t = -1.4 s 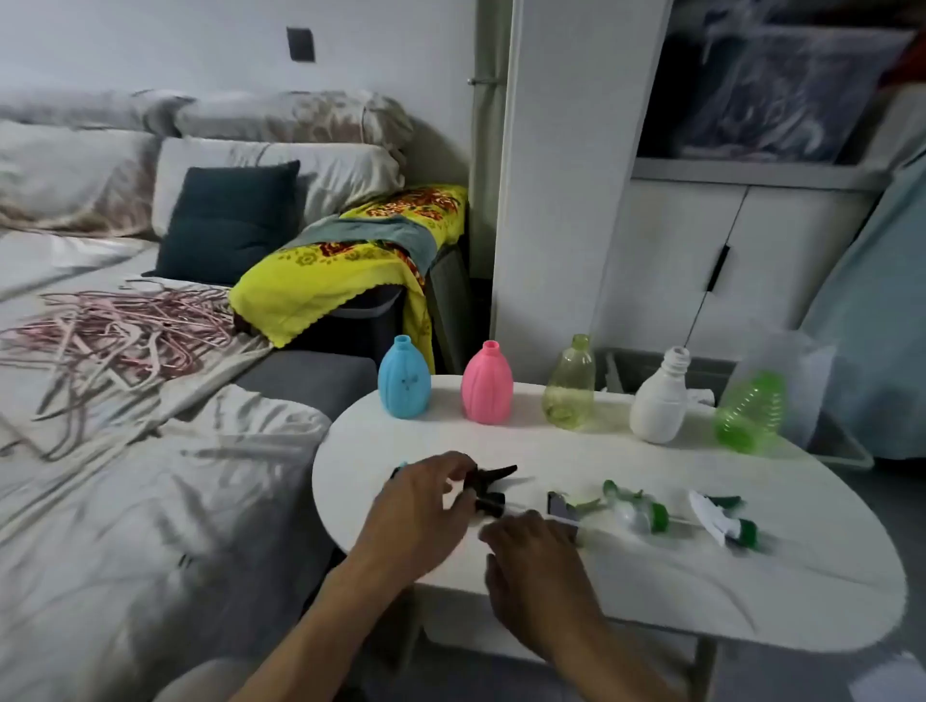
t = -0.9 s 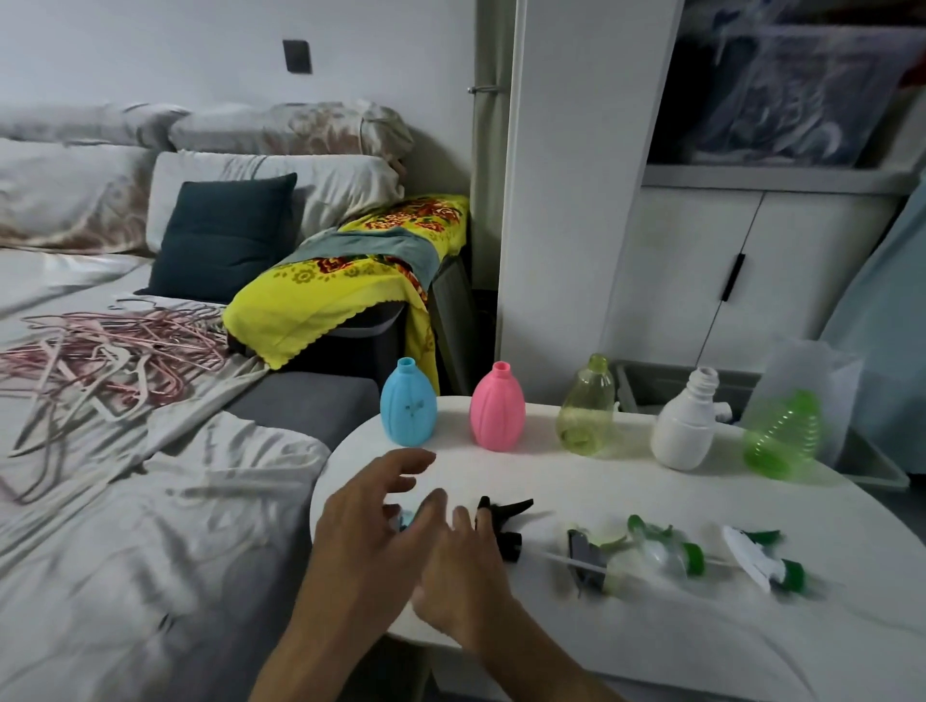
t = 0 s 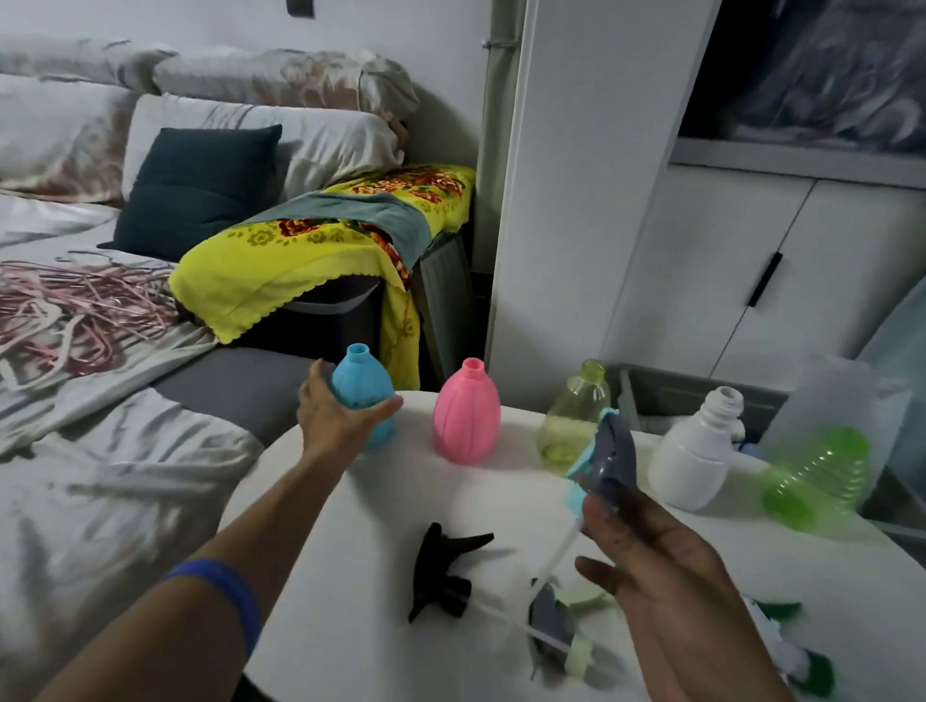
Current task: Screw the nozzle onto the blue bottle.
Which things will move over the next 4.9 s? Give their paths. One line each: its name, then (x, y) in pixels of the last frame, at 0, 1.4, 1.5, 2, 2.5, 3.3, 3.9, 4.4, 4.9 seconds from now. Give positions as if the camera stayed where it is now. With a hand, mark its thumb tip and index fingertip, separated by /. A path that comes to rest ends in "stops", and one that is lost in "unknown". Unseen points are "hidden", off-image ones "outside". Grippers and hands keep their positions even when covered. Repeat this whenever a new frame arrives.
blue plastic bottle: (362, 394) (497, 512) (519, 529) (520, 548) (507, 555) (519, 563) (532, 582) outside outside
blue and gray spray nozzle: (608, 460) (884, 524) (874, 576) (848, 669) (737, 647) outside outside (845, 609) (841, 619)
left hand: (399, 402)/(327, 362) (499, 584)/(493, 444) (516, 602)/(518, 460) (509, 626)/(528, 470) (491, 643)/(514, 487) (487, 626)/(525, 485) outside/(562, 513) outside/(645, 617) outside/(635, 618)
right hand: (582, 540)/(574, 481) (713, 529)/(783, 439) (662, 563)/(742, 441) (602, 600)/(780, 408) (632, 545)/(718, 480) (586, 620)/(606, 537) (760, 562)/(670, 472) (695, 542)/(630, 495) (692, 515)/(654, 536)

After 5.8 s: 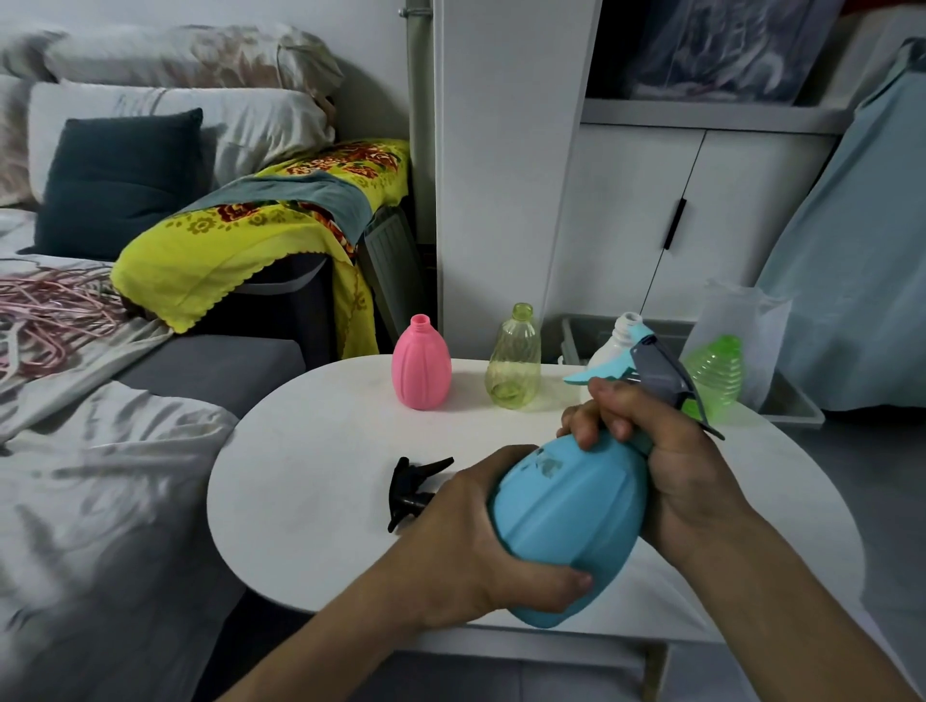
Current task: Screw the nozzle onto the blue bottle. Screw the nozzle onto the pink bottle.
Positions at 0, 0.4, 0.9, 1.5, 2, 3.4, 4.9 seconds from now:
blue plastic bottle: (569, 518) (561, 536) (533, 466) (535, 463) (535, 470) (539, 489) (324, 359)
blue and gray spray nozzle: (651, 371) (645, 369) (634, 394) (645, 394) (656, 377) (616, 388) (316, 291)
left hand: (589, 585)/(571, 468) (579, 569)/(586, 495) (563, 546)/(513, 414) (572, 534)/(538, 410) (560, 529)/(525, 408) (581, 569)/(524, 426) (306, 412)/(282, 405)
right hand: (590, 389)/(627, 438) (580, 390)/(625, 442) (557, 371)/(549, 403) (578, 359)/(576, 404) (588, 352)/(587, 400) (541, 375)/(547, 414) (436, 481)/(436, 464)

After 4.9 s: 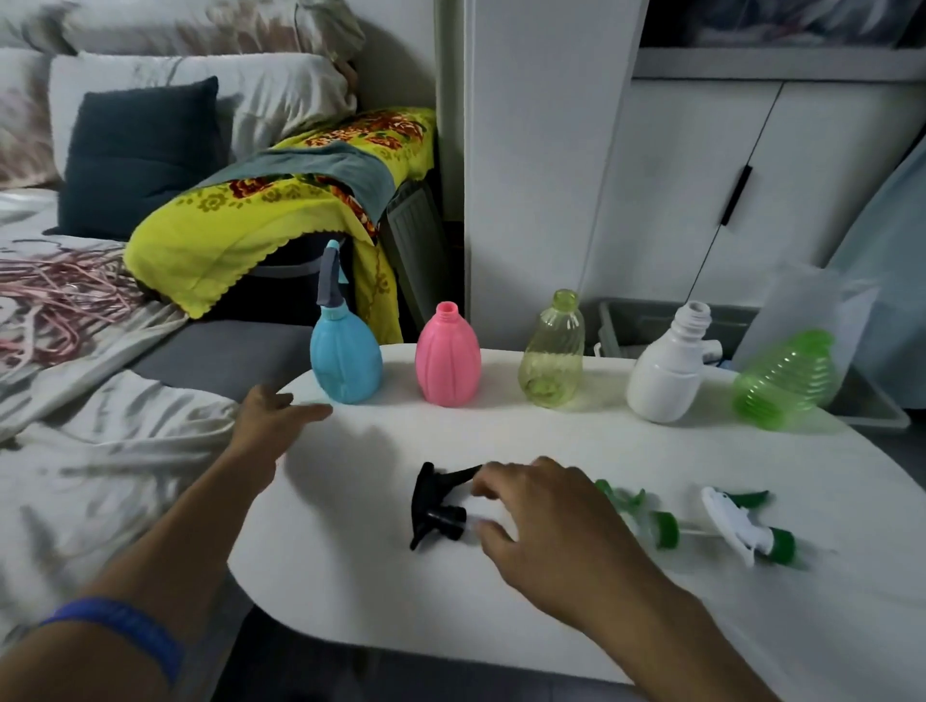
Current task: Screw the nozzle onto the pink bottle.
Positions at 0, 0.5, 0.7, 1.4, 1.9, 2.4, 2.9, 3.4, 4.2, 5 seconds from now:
pink plastic bottle: (447, 358) (447, 358) (447, 358) (447, 344) (457, 404) (468, 388) (472, 442) (472, 456) (488, 441) (532, 455)
black spray nozzle: (434, 504) (431, 476) (548, 367) (838, 308) (839, 298) (583, 366) (586, 472) (576, 496) (617, 565) (653, 398)
left hand: (322, 410)/(297, 400) (407, 363)/(394, 357) (462, 357)/(409, 312) (479, 370)/(418, 318) (472, 465)/(428, 356) (469, 460)/(438, 335) (468, 511)/(470, 371) (464, 521)/(477, 378) (455, 498)/(476, 370) (573, 539)/(498, 394)
right hand: (465, 506)/(464, 484) (459, 499)/(450, 484) (548, 410)/(551, 384) (800, 316)/(784, 317) (778, 307)/(753, 280) (556, 380)/(586, 349) (530, 476)/(537, 428) (539, 499)/(534, 449) (563, 436)/(567, 466) (587, 406)/(570, 388)

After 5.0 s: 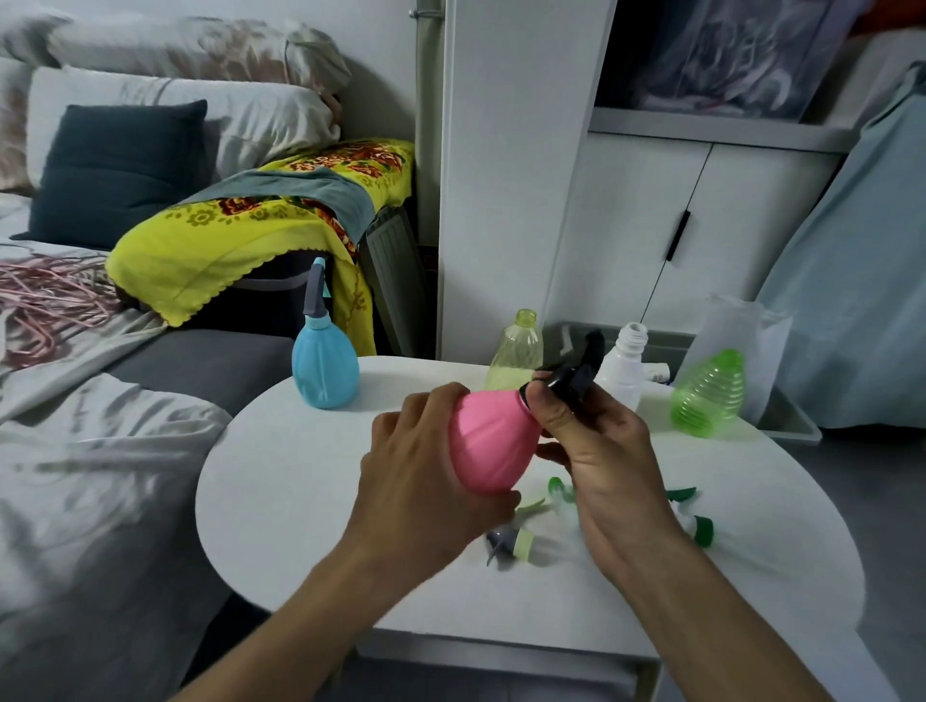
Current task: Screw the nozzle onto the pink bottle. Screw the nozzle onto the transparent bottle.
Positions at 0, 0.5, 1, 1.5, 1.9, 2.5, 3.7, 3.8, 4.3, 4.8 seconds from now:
pink plastic bottle: (492, 437) (524, 455) (537, 445) (555, 507) (578, 548) (576, 516) (436, 363) stops
black spray nozzle: (574, 376) (596, 359) (609, 324) (652, 350) (645, 366) (651, 360) (432, 303) stops
left hand: (525, 510)/(466, 390) (569, 544)/(508, 402) (569, 532)/(527, 404) (574, 581)/(571, 441) (583, 614)/(602, 493) (597, 587)/(577, 452) (447, 395)/(406, 338) (447, 397)/(405, 338) (441, 450)/(385, 388) (533, 392)/(487, 331)
right hand: (534, 392)/(524, 383) (576, 380)/(551, 380) (621, 359)/(578, 351) (594, 390)/(620, 435) (607, 392)/(636, 449) (599, 382)/(625, 433) (498, 450)/(504, 419) (491, 459)/(497, 419) (532, 478)/(540, 433) (598, 495)/(595, 459)

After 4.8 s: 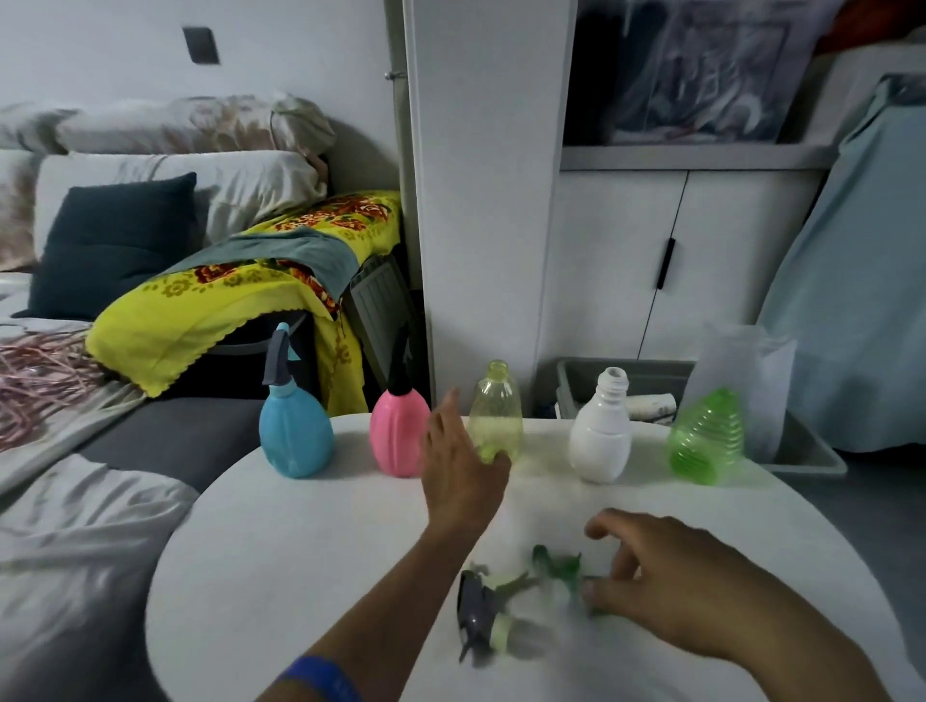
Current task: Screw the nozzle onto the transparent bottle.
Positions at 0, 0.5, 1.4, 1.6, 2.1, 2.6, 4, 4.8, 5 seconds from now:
transparent yellowish bottle: (496, 415) (478, 412) (378, 505) (386, 503) (413, 509) (394, 522) (413, 535) (423, 533) (422, 530)
gray and pale green spray nozzle: (479, 614) (479, 614) (693, 366) (709, 353) (516, 437) (502, 481) (515, 534) (525, 524) (527, 527)
left hand: (508, 450)/(454, 388) (508, 431)/(457, 393) (393, 566)/(362, 478) (396, 561)/(369, 475) (426, 571)/(396, 476) (398, 584)/(384, 483) (405, 594)/(402, 489) (409, 582)/(408, 487) (408, 584)/(409, 488)
right hand: (568, 582)/(568, 534) (532, 581)/(533, 562) (687, 379)/(670, 376) (703, 374)/(682, 368) (501, 474)/(493, 446) (473, 501)/(509, 430) (470, 544)/(486, 474) (481, 523)/(496, 472) (482, 536)/(497, 467)

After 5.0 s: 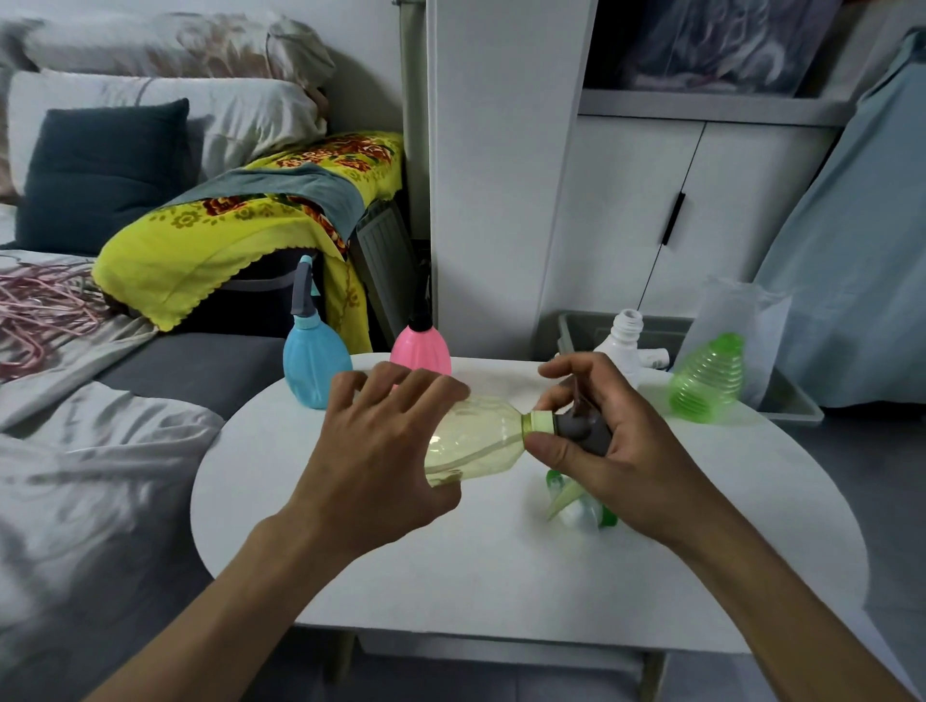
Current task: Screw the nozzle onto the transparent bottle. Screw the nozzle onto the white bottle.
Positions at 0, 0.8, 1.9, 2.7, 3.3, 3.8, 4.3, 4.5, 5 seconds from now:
transparent yellowish bottle: (470, 437) (495, 526) (577, 530) (537, 369) (509, 358) (527, 355) stops
gray and pale green spray nozzle: (579, 426) (584, 326) (645, 365) (589, 261) (536, 285) stops
white plastic bottle: (618, 346) (618, 346) (618, 346) (618, 346) (618, 346) (618, 346) (614, 347) (629, 345) (596, 450)
left hand: (453, 486)/(454, 403) (517, 491)/(550, 490) (593, 573)/(572, 508) (526, 478)/(500, 395) (446, 535)/(455, 485) (464, 534)/(463, 486) (460, 535)/(466, 491) (464, 524)/(470, 480) (557, 489)/(518, 389)
right hand: (530, 438)/(543, 381) (582, 375)/(540, 364) (562, 393)/(614, 437) (515, 349)/(556, 325) (498, 354)/(539, 330) (593, 401)/(602, 417) (607, 343)/(625, 332) (624, 336)/(640, 329) (576, 425)/(568, 381)

